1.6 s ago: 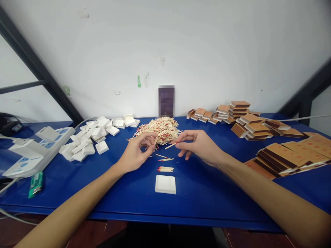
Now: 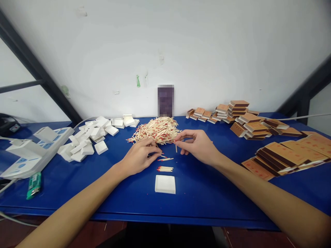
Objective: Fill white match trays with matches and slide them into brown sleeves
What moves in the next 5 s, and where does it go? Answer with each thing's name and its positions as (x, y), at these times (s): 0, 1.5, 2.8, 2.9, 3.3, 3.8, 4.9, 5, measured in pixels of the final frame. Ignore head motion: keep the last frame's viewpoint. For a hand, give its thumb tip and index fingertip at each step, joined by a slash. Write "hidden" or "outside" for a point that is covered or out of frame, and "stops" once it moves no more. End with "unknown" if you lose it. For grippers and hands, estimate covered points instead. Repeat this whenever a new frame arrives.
left hand: (160, 154)/(163, 154) (158, 147)/(159, 151) (156, 151)/(156, 152) (155, 152)/(156, 154) (156, 155)/(155, 158) (156, 158)/(161, 158) (155, 161)/(159, 158) (157, 163)/(160, 159)
right hand: (175, 143)/(175, 143) (166, 157)/(167, 159) (172, 158)/(165, 159) (171, 159)/(165, 161) (167, 161)/(163, 162) (166, 162)/(163, 162) (165, 169)/(161, 164) (166, 167)/(162, 165)

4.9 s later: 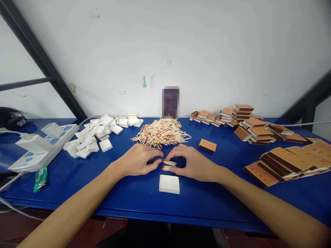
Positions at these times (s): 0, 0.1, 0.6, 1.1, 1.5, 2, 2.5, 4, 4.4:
small bunch of red-tipped matches: (169, 166) (169, 165) (168, 162) (169, 162) (168, 162) (168, 161) (168, 183) (169, 181) (169, 180)
left hand: (160, 160)/(163, 158) (161, 162)/(163, 159) (164, 164)/(162, 163) (164, 164)/(163, 165) (164, 163)/(162, 163) (163, 162)/(161, 164) (160, 187)/(161, 186) (163, 188)/(165, 179) (163, 186)/(166, 178)
right hand: (169, 169)/(165, 164) (170, 167)/(166, 164) (170, 164)/(167, 163) (171, 163)/(166, 163) (170, 163)/(167, 164) (171, 163)/(168, 163) (173, 187)/(172, 188) (178, 178)/(171, 183) (175, 175)/(170, 180)

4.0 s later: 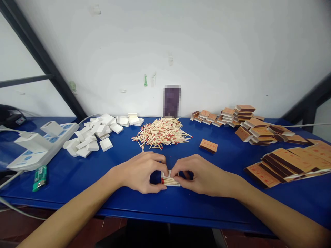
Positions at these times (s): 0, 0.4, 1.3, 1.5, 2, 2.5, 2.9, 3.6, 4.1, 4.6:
white match tray: (171, 178) (170, 178) (170, 177) (170, 178) (171, 177) (175, 184) stops
small bunch of red-tipped matches: (170, 181) (170, 180) (170, 179) (169, 180) (171, 179) (174, 187) stops
left hand: (164, 188)/(166, 179) (164, 186)/(167, 178) (164, 185)/(167, 177) (164, 185)/(166, 179) (166, 185)/(167, 179) (157, 159)/(160, 155) (145, 154)/(146, 153) (158, 159)/(157, 161) (163, 163)/(165, 164) (169, 165)/(173, 163)
right hand: (179, 179)/(172, 183) (176, 176)/(171, 180) (178, 175)/(172, 179) (180, 178)/(174, 181) (179, 177)/(173, 181) (175, 156)/(175, 158) (161, 153)/(159, 150) (180, 156)/(176, 157) (181, 159)/(179, 163) (179, 159)/(186, 163)

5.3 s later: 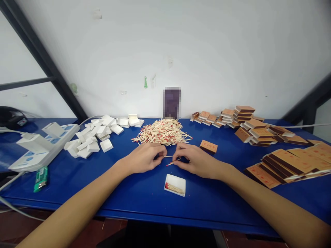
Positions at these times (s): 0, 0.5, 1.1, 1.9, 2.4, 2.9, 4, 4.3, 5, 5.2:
left hand: (160, 158)/(164, 160) (138, 141)/(137, 139) (148, 153)/(148, 155) (156, 150)/(159, 151) (162, 154)/(162, 156) (169, 146)/(167, 147) (143, 141)/(136, 149) (132, 144)/(135, 142) (157, 149)/(157, 146) (163, 145)/(161, 136)
right hand: (175, 162)/(174, 164) (172, 160)/(171, 162) (172, 162)/(170, 164) (176, 156)/(176, 160) (175, 153)/(173, 156) (168, 154)/(169, 155) (174, 156)/(169, 160) (171, 163)/(171, 163) (177, 146)/(171, 138) (172, 146)/(167, 138)

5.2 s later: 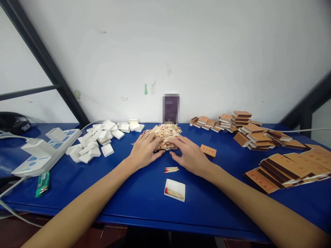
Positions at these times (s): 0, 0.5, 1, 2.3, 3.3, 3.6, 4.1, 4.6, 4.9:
left hand: (163, 149)/(162, 141) (159, 144)/(159, 142) (156, 141)/(156, 140) (163, 155)/(169, 152) (165, 154)/(166, 150) (168, 161)/(172, 153) (172, 163)/(175, 158) (161, 172)/(166, 166) (161, 172)/(165, 165)
right hand: (172, 151)/(167, 143) (173, 152)/(167, 144) (174, 153)/(167, 149) (175, 160)/(173, 162) (171, 165)/(169, 167) (173, 168)/(171, 170) (180, 166)/(180, 165) (175, 168)/(169, 168) (177, 169)/(170, 169)

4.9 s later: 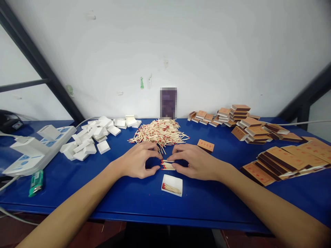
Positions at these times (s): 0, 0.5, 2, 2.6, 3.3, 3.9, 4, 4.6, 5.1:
small bunch of red-tipped matches: (168, 165) (168, 165) (168, 161) (168, 161) (172, 182) (172, 190) (172, 189) (171, 182) (173, 179)
left hand: (158, 168)/(162, 161) (158, 167)/(165, 158) (163, 163)/(163, 163) (163, 162)/(162, 163) (159, 175)/(162, 173) (154, 164)/(155, 166) (156, 169)/(156, 170) (170, 186)/(167, 188) (172, 194)/(168, 179)
right hand: (174, 164)/(167, 165) (174, 168)/(166, 167) (170, 163)/(168, 162) (171, 162)/(169, 164) (176, 186)/(174, 188) (180, 184)/(178, 191) (182, 176)/(180, 182) (173, 167)/(174, 164) (178, 160)/(178, 162)

